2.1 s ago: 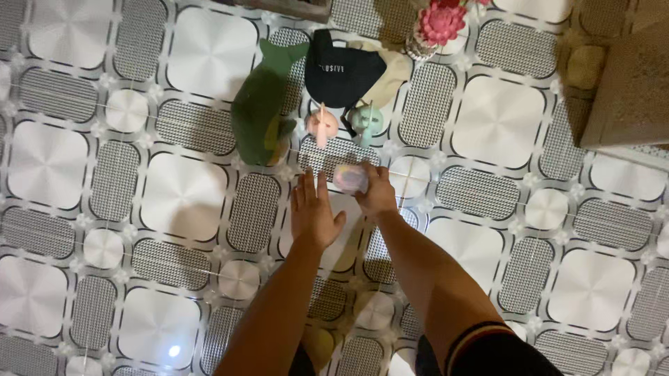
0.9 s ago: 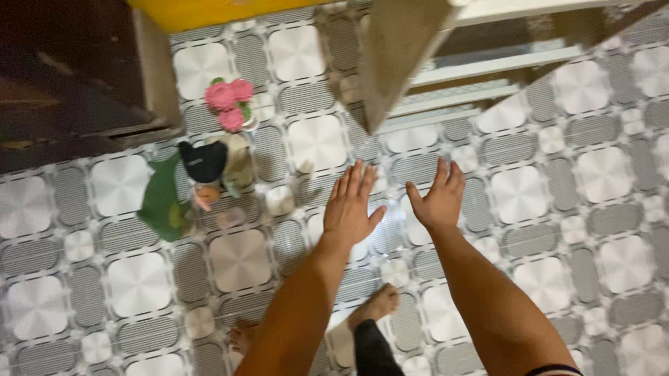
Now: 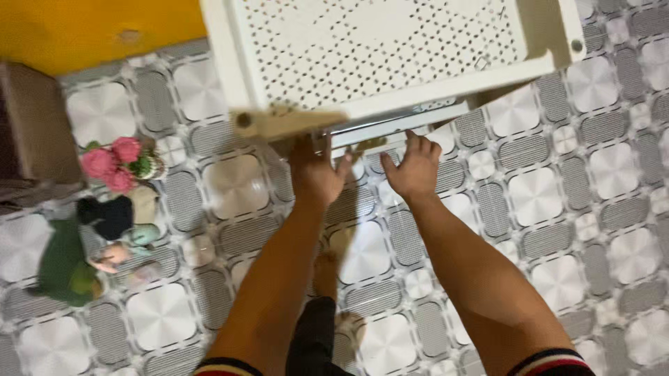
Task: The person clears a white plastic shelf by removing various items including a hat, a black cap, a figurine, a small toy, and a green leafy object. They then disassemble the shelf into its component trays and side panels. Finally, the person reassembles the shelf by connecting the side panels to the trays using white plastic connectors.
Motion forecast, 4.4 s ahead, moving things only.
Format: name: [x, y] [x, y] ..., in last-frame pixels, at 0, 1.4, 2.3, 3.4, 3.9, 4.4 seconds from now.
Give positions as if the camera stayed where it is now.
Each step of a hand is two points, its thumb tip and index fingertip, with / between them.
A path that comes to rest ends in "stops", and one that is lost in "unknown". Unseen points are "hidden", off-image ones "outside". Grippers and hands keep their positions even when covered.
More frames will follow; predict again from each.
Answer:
grey plastic bag: [382, 121] [338, 187] [162, 293] [86, 334] stops
left hand: [349, 154]/[325, 132] [312, 203]/[281, 186] [145, 315]/[138, 308] [137, 324]/[103, 316] outside/[40, 346] outside
right hand: [383, 157]/[409, 131] [380, 198]/[378, 190] [231, 280]/[230, 276] [200, 272]/[212, 239] [194, 329]/[214, 291] unknown

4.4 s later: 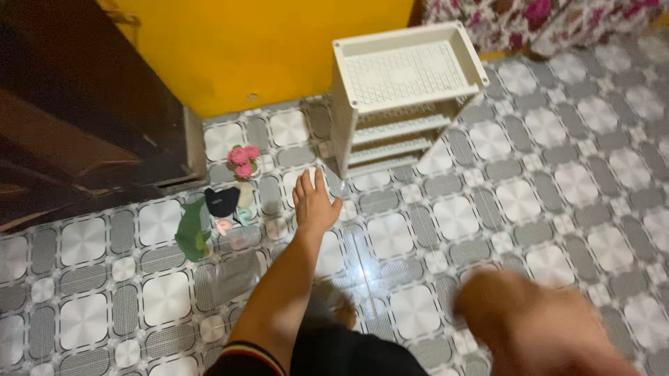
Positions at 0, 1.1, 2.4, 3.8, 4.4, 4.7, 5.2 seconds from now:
white plastic shelf unit: [397, 115] [397, 115] [350, 123] [346, 122] [370, 127] stops
white perforated tray: [408, 69] [408, 69] [410, 73] [410, 86] [425, 81] [427, 83] [434, 83]
left hand: [340, 199]/[317, 169] [373, 127]/[341, 125] [443, 136]/[442, 142] [425, 136]/[391, 129] [395, 114]/[377, 93] [467, 153]/[460, 130] [469, 152]/[458, 138]
right hand: [435, 316]/[438, 288] [469, 128]/[476, 126] [455, 147]/[467, 138] [465, 128]/[468, 126] [463, 153]/[489, 134] [456, 156]/[462, 140] [454, 162]/[454, 153]

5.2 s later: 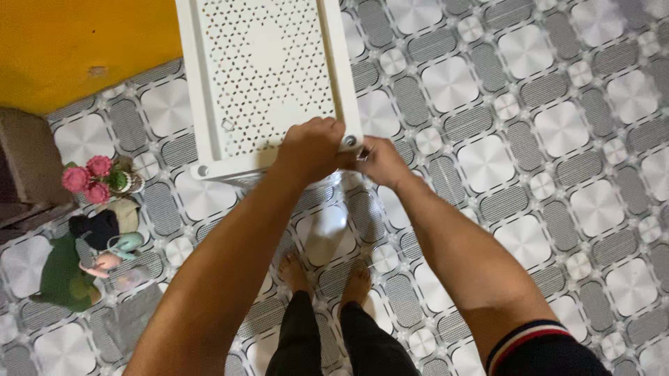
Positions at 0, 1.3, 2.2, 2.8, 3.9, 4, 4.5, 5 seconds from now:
white plastic shelf unit: [272, 89] [273, 127] [243, 113] [240, 113] [245, 118] [244, 117] [244, 132] [229, 131]
white perforated tray: [270, 57] [273, 106] [242, 95] [242, 86] [246, 91] [247, 88] [241, 120] [224, 112]
left hand: [356, 156]/[337, 137] [132, 97]/[78, 78] [309, 163]/[306, 142] [349, 155]/[340, 149] [375, 181]/[364, 162] [382, 195]/[366, 171] [323, 243]/[311, 227] [263, 256]/[215, 243]
right hand: [346, 166]/[346, 149] [312, 215]/[318, 192] [367, 158]/[383, 135] [348, 175]/[367, 141] [362, 194]/[371, 153] [359, 198]/[365, 162] [389, 147]/[385, 107] [348, 181]/[345, 163]

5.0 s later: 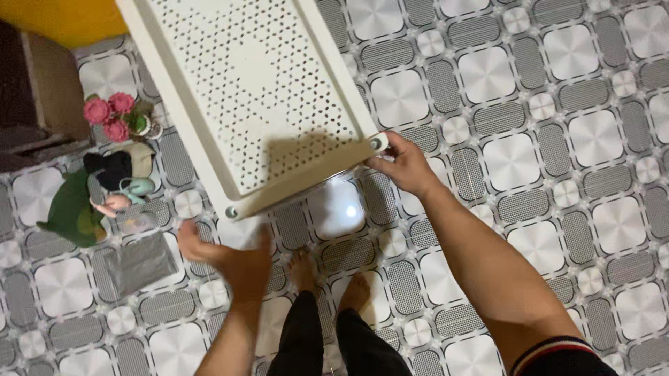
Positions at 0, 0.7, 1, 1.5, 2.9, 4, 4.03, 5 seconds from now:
white plastic shelf unit: [256, 94] [271, 91] [267, 88] [278, 104] hidden hidden hidden hidden
white perforated tray: [253, 73] [265, 72] [255, 71] [250, 84] [283, 112] [273, 112] [273, 113] [243, 103]
left hand: [275, 223]/[230, 202] [357, 152]/[349, 141] [353, 167]/[345, 154] [231, 192]/[237, 198] [201, 25]/[195, 38] [187, 32]/[186, 33] [187, 33]/[185, 34] outside
right hand: [369, 162]/[368, 143] [361, 158]/[363, 137] [365, 165]/[359, 142] [339, 156]/[345, 158] outside outside outside [300, 13]/[309, 14]

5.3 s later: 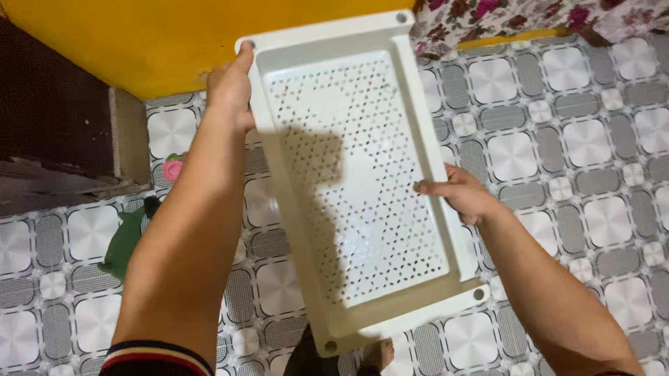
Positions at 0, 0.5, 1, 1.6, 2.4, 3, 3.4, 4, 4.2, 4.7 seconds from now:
white plastic shelf unit: hidden [319, 178] [319, 178] [319, 178] [319, 178] [319, 178] [349, 181] [368, 186] [355, 178] [361, 189]
white perforated tray: [355, 180] [496, 192] [516, 250] [533, 255] [542, 233] [527, 281] stops
white lattice side panel: hidden [323, 247] [323, 247] [323, 247] [323, 247] [323, 247] [408, 240] [488, 203] [487, 202] [488, 194]
left hand: [249, 41]/[262, 52] [374, 211]/[351, 208] [398, 288]/[391, 256] [492, 309]/[466, 281] [489, 279]/[469, 271] [288, 287]/[295, 264] [356, 284]/[355, 268] [379, 260]/[361, 250] [359, 236]/[340, 233] [378, 236]/[376, 236]
right hand: [424, 190]/[420, 175] [541, 224]/[535, 213] [537, 286]/[534, 282] [539, 289]/[543, 286] [549, 267]/[540, 266] [462, 250]/[450, 234] [496, 226]/[461, 210] [491, 251]/[482, 237] [435, 276]/[450, 254] [461, 252]/[462, 247]

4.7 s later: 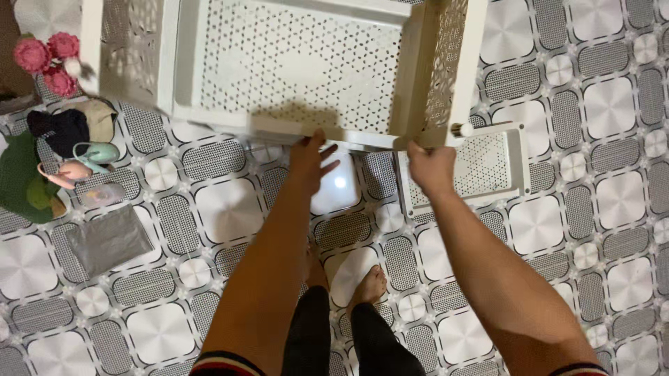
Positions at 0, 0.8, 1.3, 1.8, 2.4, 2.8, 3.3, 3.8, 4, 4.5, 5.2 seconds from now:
white plastic shelf unit: [293, 68] [314, 82] [314, 82] [314, 82] [314, 82] [314, 82] [314, 82] [299, 91] [315, 66] stops
white lattice side panel: [447, 65] [457, 76] [455, 78] [456, 69] [461, 58] [436, 84] [447, 106] [444, 93] [447, 78] [476, 33] [497, 176]
left hand: [319, 132]/[321, 135] [396, 160]/[388, 138] [397, 148]/[386, 137] [392, 148]/[378, 137] [391, 125]/[370, 98] [386, 80]/[378, 43] [374, 86]/[382, 51] [390, 103]/[381, 58] [410, 151]/[402, 120] [397, 154]/[397, 139] [408, 175]/[406, 144]
right hand: [411, 142]/[414, 138] [441, 160]/[442, 146] [435, 140]/[436, 142] [427, 143]/[431, 145] [493, 9]/[495, 21] [441, 28]/[464, 28] [451, 23]/[472, 21] [452, 35]/[476, 32] [446, 102]/[478, 83] [509, 47]/[523, 41] [489, 198]/[488, 200]

